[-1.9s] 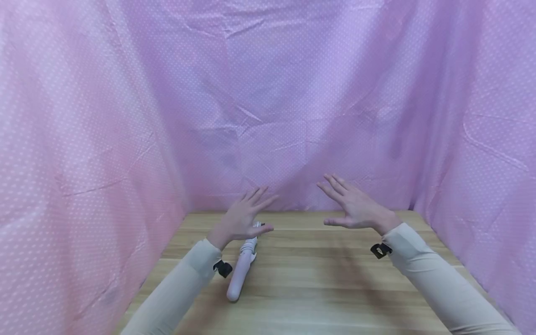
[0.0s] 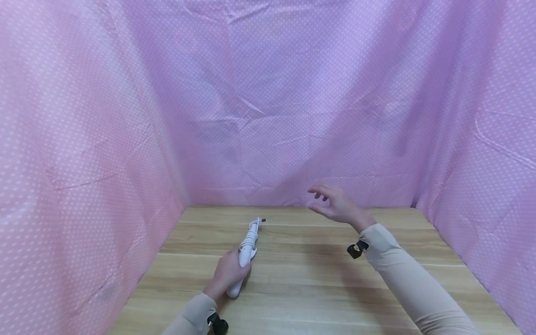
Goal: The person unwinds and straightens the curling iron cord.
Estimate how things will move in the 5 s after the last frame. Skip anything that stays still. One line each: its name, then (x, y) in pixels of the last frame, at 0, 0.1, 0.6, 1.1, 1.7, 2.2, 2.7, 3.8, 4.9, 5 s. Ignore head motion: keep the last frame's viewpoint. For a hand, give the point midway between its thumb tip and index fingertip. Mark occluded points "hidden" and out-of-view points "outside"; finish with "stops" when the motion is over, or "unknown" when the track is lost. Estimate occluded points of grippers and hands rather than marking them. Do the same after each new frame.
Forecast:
white curling iron with cord: (246, 253) (246, 252) (245, 252) (247, 253) (258, 246) (262, 237) (271, 227) (279, 214) (292, 211) (292, 211)
left hand: (243, 259) (242, 259) (241, 261) (240, 264) (248, 253) (251, 246) (258, 234) (265, 220) (275, 215) (275, 214)
right hand: (308, 201) (308, 202) (309, 203) (309, 203) (312, 205) (315, 205) (318, 206) (316, 210) (334, 215) (335, 216)

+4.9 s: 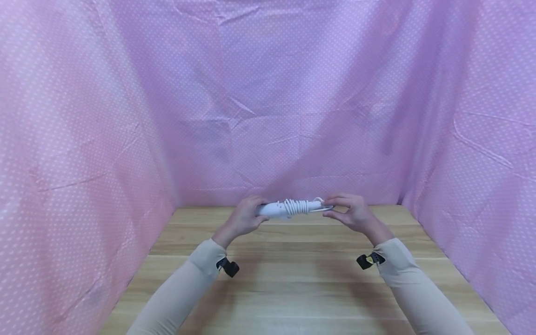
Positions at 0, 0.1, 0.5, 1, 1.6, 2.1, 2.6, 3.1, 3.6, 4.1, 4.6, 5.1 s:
white curling iron with cord: (284, 208) (284, 208) (280, 206) (281, 208) (282, 211) (281, 209) (280, 209) (280, 208) (281, 209) (283, 209) (285, 213) (289, 220)
left hand: (267, 213) (267, 213) (265, 211) (266, 213) (266, 216) (266, 214) (264, 215) (265, 215) (264, 215) (266, 215) (267, 218) (272, 223)
right hand: (324, 212) (325, 212) (325, 209) (324, 204) (322, 206) (323, 204) (324, 206) (324, 204) (323, 204) (319, 202) (319, 208) (319, 209)

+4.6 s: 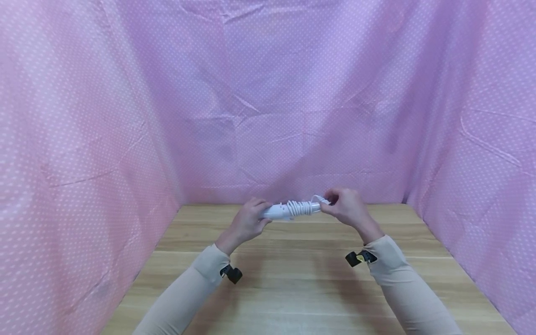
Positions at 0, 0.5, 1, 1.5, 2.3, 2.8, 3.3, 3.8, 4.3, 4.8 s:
white curling iron with cord: (288, 210) (292, 217) (292, 216) (286, 208) (279, 197) (278, 193) (279, 190) stops
left hand: (270, 215) (275, 220) (273, 219) (269, 212) (262, 201) (261, 197) (261, 195) stops
right hand: (322, 205) (322, 206) (330, 203) (330, 200) (326, 205) (321, 218) (312, 218) (312, 214) (307, 201) (300, 198)

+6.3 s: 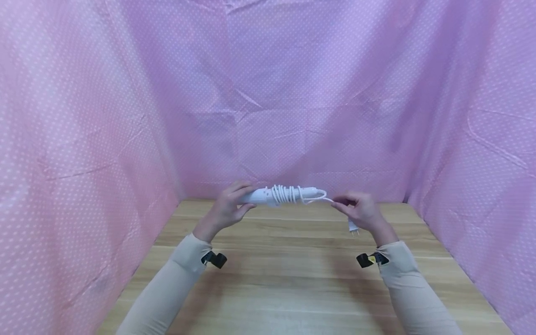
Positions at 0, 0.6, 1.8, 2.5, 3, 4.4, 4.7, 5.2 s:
white curling iron with cord: (273, 195) (268, 191) (273, 205) (255, 199) (253, 200) (258, 187) (258, 187) (263, 183)
left hand: (253, 198) (251, 195) (252, 209) (236, 203) (234, 205) (239, 192) (240, 191) (243, 188)
right hand: (332, 206) (325, 221) (359, 194) (384, 192) (375, 201) (340, 231) (338, 205) (311, 196)

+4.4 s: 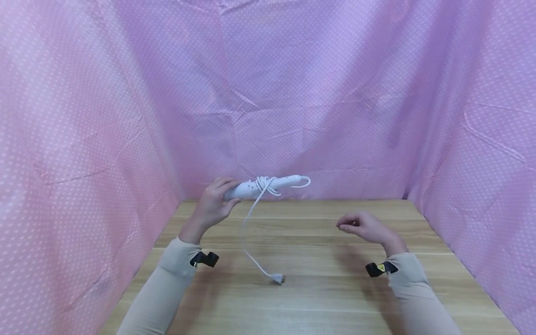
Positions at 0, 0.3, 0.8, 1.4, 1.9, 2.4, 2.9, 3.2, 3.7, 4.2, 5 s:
white curling iron with cord: (256, 187) (256, 187) (260, 183) (263, 180) (265, 178) (264, 178) (260, 185) (260, 193) (248, 193) (235, 192) (234, 195)
left hand: (237, 193) (237, 192) (241, 189) (244, 186) (247, 184) (247, 185) (241, 190) (241, 197) (225, 197) (213, 198) (213, 201)
right hand: (339, 229) (336, 203) (309, 195) (281, 199) (269, 197) (268, 197) (288, 193) (311, 183) (346, 183) (368, 188) (388, 187)

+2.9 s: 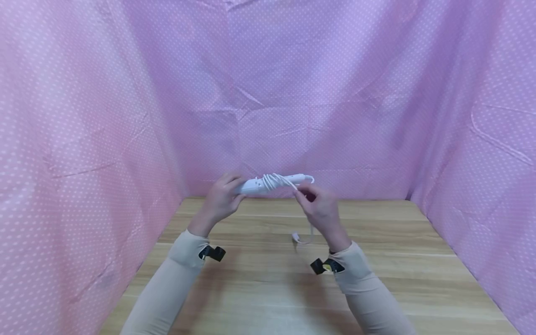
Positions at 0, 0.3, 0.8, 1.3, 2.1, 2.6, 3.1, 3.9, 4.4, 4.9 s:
white curling iron with cord: (264, 184) (264, 191) (252, 192) (239, 191) (238, 193) (232, 184) (234, 183) (242, 183) (245, 180) (250, 176)
left hand: (245, 189) (245, 195) (229, 195) (217, 196) (217, 199) (209, 190) (210, 189) (219, 188) (222, 185) (228, 181)
right hand: (292, 192) (316, 183) (351, 184) (372, 189) (392, 189) (385, 216) (384, 222) (356, 203) (324, 192) (301, 189)

